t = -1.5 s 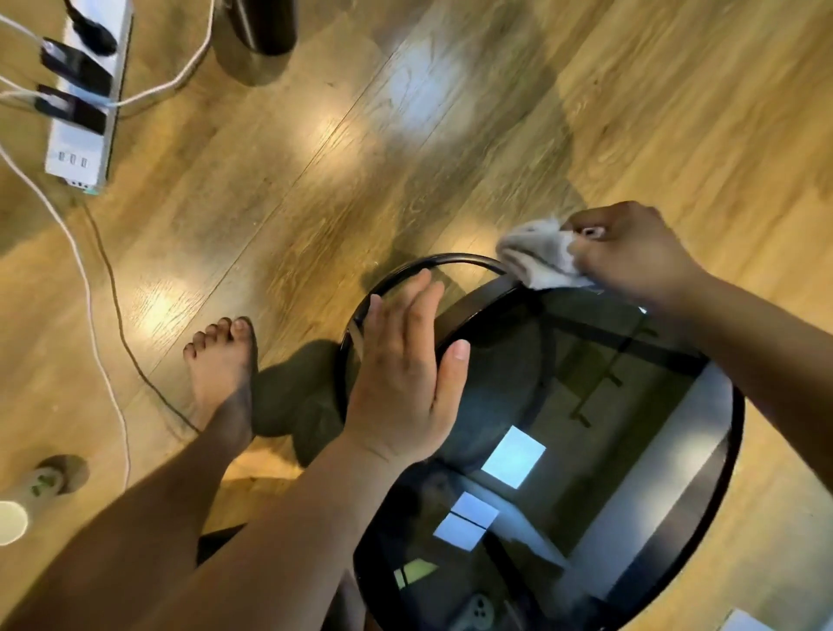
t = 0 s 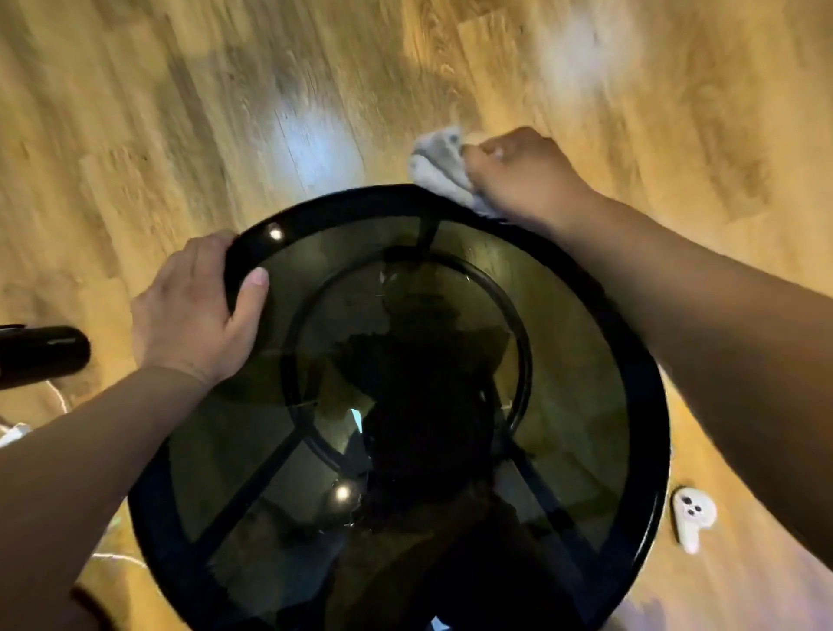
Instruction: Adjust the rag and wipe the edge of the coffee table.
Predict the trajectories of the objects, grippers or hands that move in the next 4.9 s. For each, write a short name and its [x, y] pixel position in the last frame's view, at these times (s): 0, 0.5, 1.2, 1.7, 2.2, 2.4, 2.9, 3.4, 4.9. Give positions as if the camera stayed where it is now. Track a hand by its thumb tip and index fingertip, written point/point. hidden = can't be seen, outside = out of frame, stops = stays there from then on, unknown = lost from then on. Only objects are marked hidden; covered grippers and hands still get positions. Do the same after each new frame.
light grey rag: [445, 169] [451, 196] [591, 270] [659, 406] [653, 479] [649, 382] [585, 605] hidden [196, 259]
left hand: [259, 268]/[231, 242] [494, 319]/[412, 168] [490, 324]/[404, 159] [493, 328]/[422, 169] [647, 475]/[671, 353] [663, 478]/[650, 347] [620, 451]/[652, 355] [616, 450]/[642, 369] [44, 510]/[153, 441]
right hand: [475, 168]/[505, 212] [471, 168]/[479, 203] [578, 261]/[574, 257] [663, 429]/[652, 398] [663, 470]/[660, 447] [660, 397]/[645, 376] [603, 614]/[580, 588] unknown

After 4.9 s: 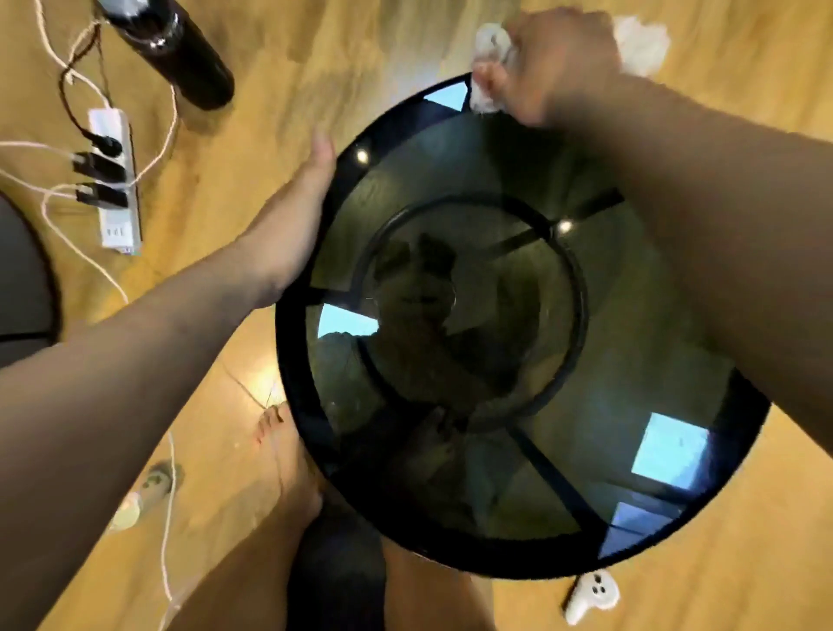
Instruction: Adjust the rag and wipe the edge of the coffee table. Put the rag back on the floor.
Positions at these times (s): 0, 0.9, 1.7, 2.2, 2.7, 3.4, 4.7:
light grey rag: [521, 55] [311, 222] [449, 465] outside outside outside [42, 369]
left hand: [323, 122]/[350, 170] [176, 290]/[244, 300] [297, 325]/[287, 293] outside/[455, 554] outside outside outside
right hand: [483, 63]/[509, 51] [260, 338]/[295, 298] unknown

